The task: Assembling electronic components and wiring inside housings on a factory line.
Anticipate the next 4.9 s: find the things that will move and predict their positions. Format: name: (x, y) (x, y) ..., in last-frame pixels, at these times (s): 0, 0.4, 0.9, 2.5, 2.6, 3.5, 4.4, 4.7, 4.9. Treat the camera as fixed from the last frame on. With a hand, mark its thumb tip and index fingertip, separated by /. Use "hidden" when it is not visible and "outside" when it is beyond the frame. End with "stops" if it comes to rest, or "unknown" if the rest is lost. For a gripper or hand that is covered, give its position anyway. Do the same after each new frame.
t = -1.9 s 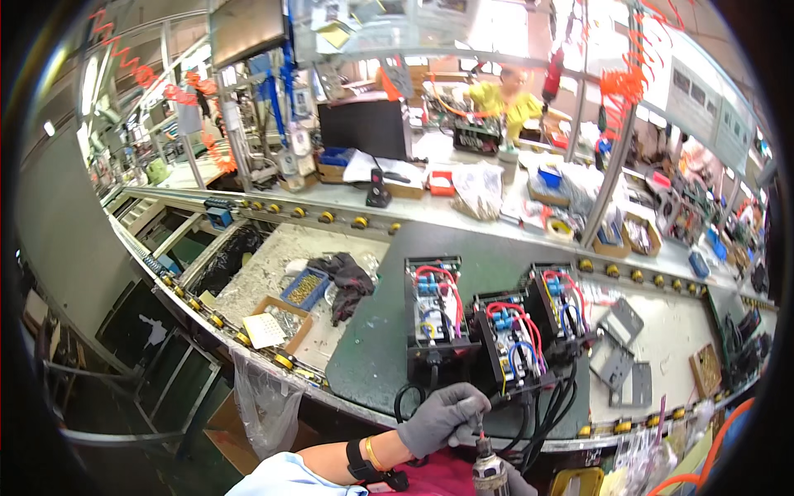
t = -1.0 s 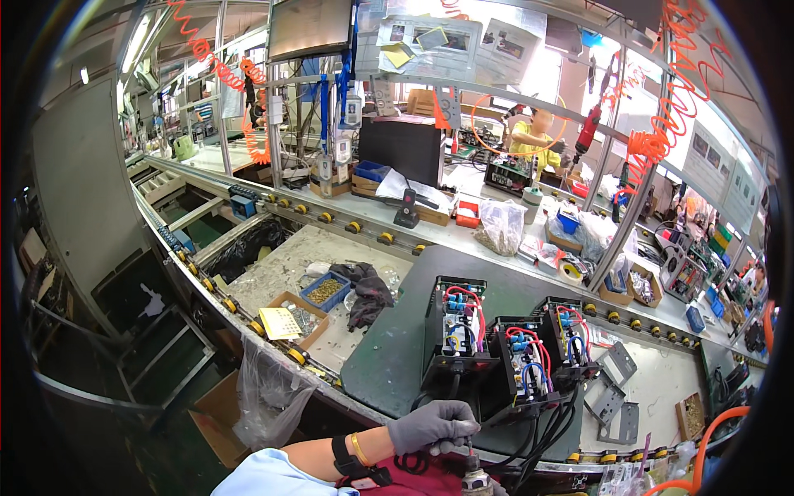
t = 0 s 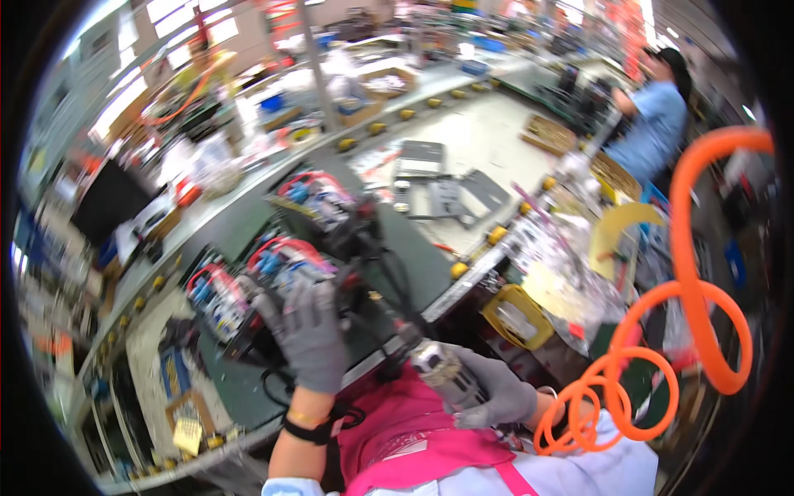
pneumatic screwdriver: (440, 370) (452, 359) (481, 372) (453, 342) (452, 339) (441, 330) (431, 337) stops
black wired housing with power cord: (325, 208) (325, 208) (325, 208) (351, 227) (350, 225) (347, 228) (347, 228) (354, 229) (354, 234)
black wired housing with power cord: (285, 267) (286, 267) (287, 267) (267, 246) stops
left hand: (341, 319)/(326, 284) (282, 296)/(273, 268) (301, 253)/(296, 210) (372, 280)/(369, 258) (371, 279)/(370, 258) (308, 253)/(290, 233) (342, 255)/(341, 250) (360, 267)/(357, 261) (358, 270)/(355, 262)
right hand: (449, 424)/(431, 348) (478, 412)/(453, 340) (495, 425)/(462, 363) (466, 382)/(442, 330) (463, 379)/(440, 326) (451, 363)/(429, 323) (434, 367)/(421, 323) (426, 375)/(414, 332) (425, 364)/(418, 329)

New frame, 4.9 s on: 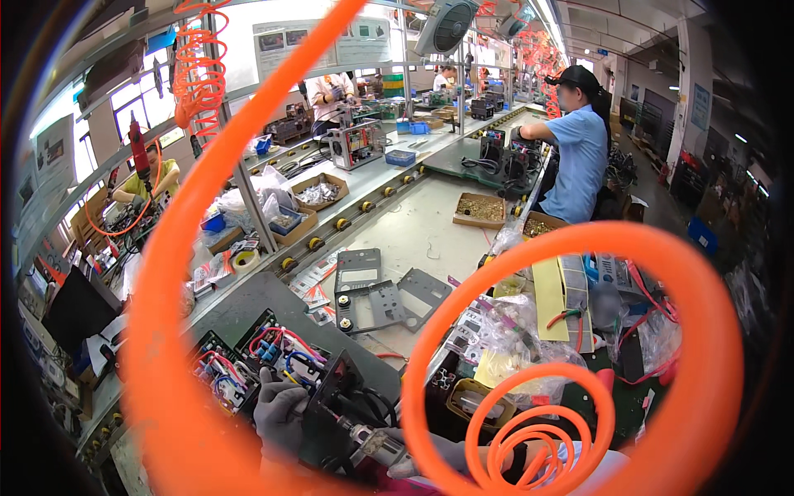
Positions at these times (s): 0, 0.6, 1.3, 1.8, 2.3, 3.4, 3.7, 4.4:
pneumatic screwdriver: (382, 448) (390, 451) (395, 444) (405, 441) (386, 451) (373, 445) (382, 450) (393, 451)
black wired housing with power cord: (298, 366) (299, 364) (292, 358) (292, 356) (296, 363) (272, 376) (295, 360) (294, 359)
left hand: (307, 399)/(302, 392) (303, 401)/(296, 395) (312, 398)/(301, 375) (318, 398)/(319, 384) (307, 401)/(313, 394) (327, 409)/(319, 397) (328, 415)/(319, 398) (333, 424)/(306, 397)
right hand: (385, 473)/(374, 442) (393, 476)/(376, 442) (421, 392)/(406, 363) (442, 227)/(447, 202) (385, 453)/(373, 413) (385, 480)/(371, 452) (387, 475)/(373, 449) (404, 475)/(385, 447)

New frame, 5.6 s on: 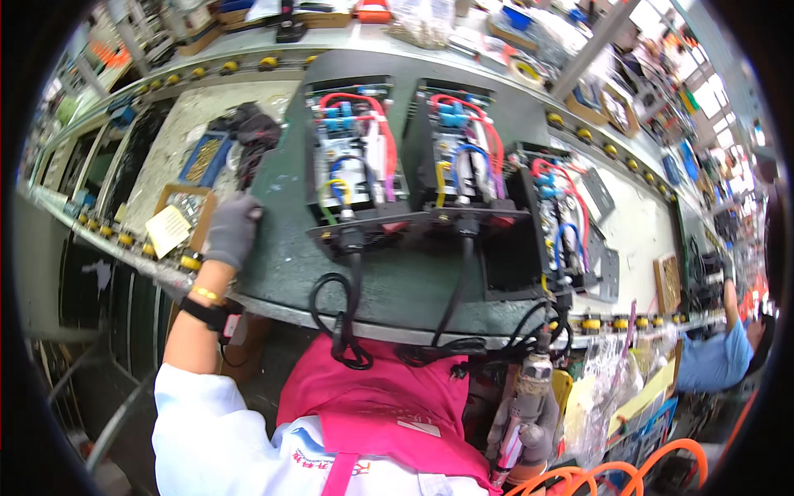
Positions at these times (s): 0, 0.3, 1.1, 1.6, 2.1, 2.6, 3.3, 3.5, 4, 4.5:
pneumatic screwdriver: (531, 388) (522, 393) (521, 402) (523, 403) (524, 402) (524, 403) (527, 398) stops
left hand: (252, 210)/(253, 204) (418, 288)/(421, 270) (532, 289)/(546, 287) (531, 292)/(548, 290) (522, 299)/(544, 293) (522, 302)/(553, 291) (513, 301)/(547, 291) (514, 305)/(550, 289) (522, 305)/(542, 294) (520, 304)/(540, 290)
right hand: (521, 430)/(524, 378) (512, 433)/(515, 379) (514, 440)/(511, 377) (513, 441)/(508, 382) (516, 439)/(512, 381) (515, 441)/(513, 379) (518, 439)/(518, 381) (517, 439)/(518, 379) (514, 435)/(519, 371) (519, 427)/(523, 370)

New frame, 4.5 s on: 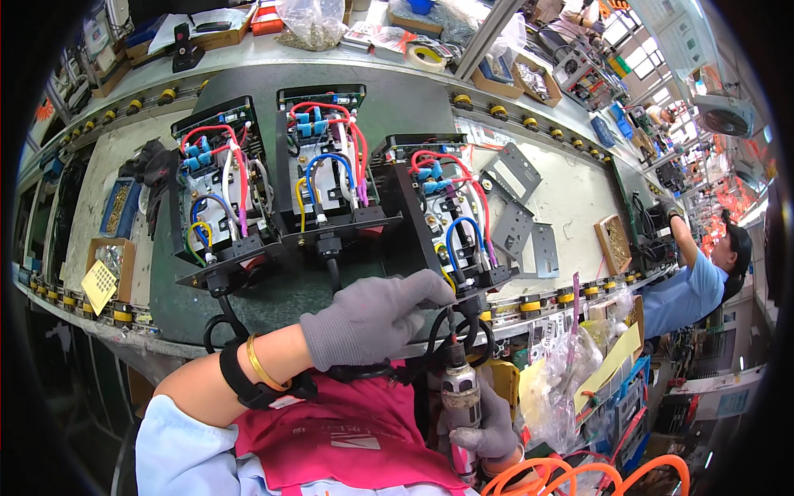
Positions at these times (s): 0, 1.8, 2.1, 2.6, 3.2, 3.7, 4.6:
pneumatic screwdriver: (460, 399) (557, 353) (557, 324) stops
black wired housing with power cord: (440, 217) (475, 227) (482, 210) stops
left hand: (419, 314)/(441, 296) (427, 299)/(451, 283) (413, 327)/(441, 296) (206, 292)/(179, 226) (232, 262)/(215, 235) (237, 263)/(220, 234) (235, 261)/(200, 231)
right hand: (452, 439)/(450, 376) (562, 355)/(547, 351) (543, 366)/(536, 355) (402, 306)/(399, 289) (420, 289)/(436, 265) (575, 435)/(584, 429) (597, 369)/(610, 362)

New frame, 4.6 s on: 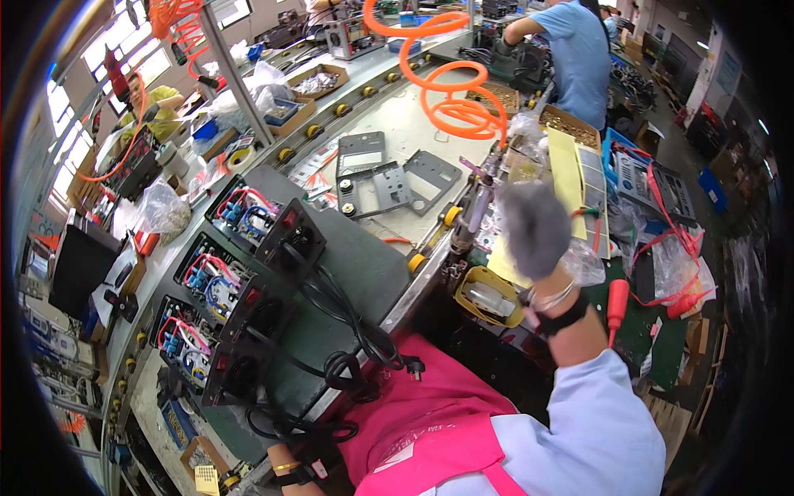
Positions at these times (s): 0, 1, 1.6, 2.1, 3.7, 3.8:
long yellow backing sheet: (566, 180) (566, 180) hidden hidden (583, 164) (586, 162)
sheet of grey labels: (594, 198) (594, 198) hidden hidden (602, 184) (602, 183)
left hand: (258, 387)/(225, 389) (260, 388)/(233, 381) (277, 387)/(244, 381) (226, 441)/(218, 439) (250, 409)/(237, 400) (250, 410)/(237, 400)
right hand: (502, 204)/(502, 189) (399, 212)/(399, 212) (440, 198)/(433, 181) (422, 226)/(416, 211) (572, 204)/(576, 186) (574, 203)/(577, 186)

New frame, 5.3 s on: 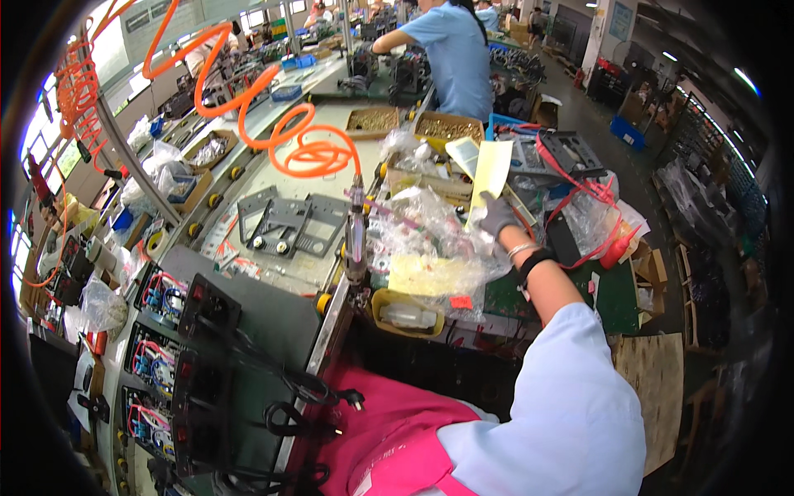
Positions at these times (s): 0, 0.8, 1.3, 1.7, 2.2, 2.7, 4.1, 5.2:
red-handled screwdriver: hidden hidden (477, 195) (498, 186) (535, 146) (223, 304) (106, 304) (134, 427)
clear plastic bag: (437, 242) (431, 236) (447, 237) (465, 227) (465, 227) (465, 227) hidden hidden
right hand: (480, 217)/(481, 194) (448, 229)/(459, 227) (469, 206)/(480, 208) (492, 189)/(504, 182) (528, 151)/(532, 137) (241, 318)/(209, 297) (136, 328)/(108, 310) (158, 424)/(126, 413)

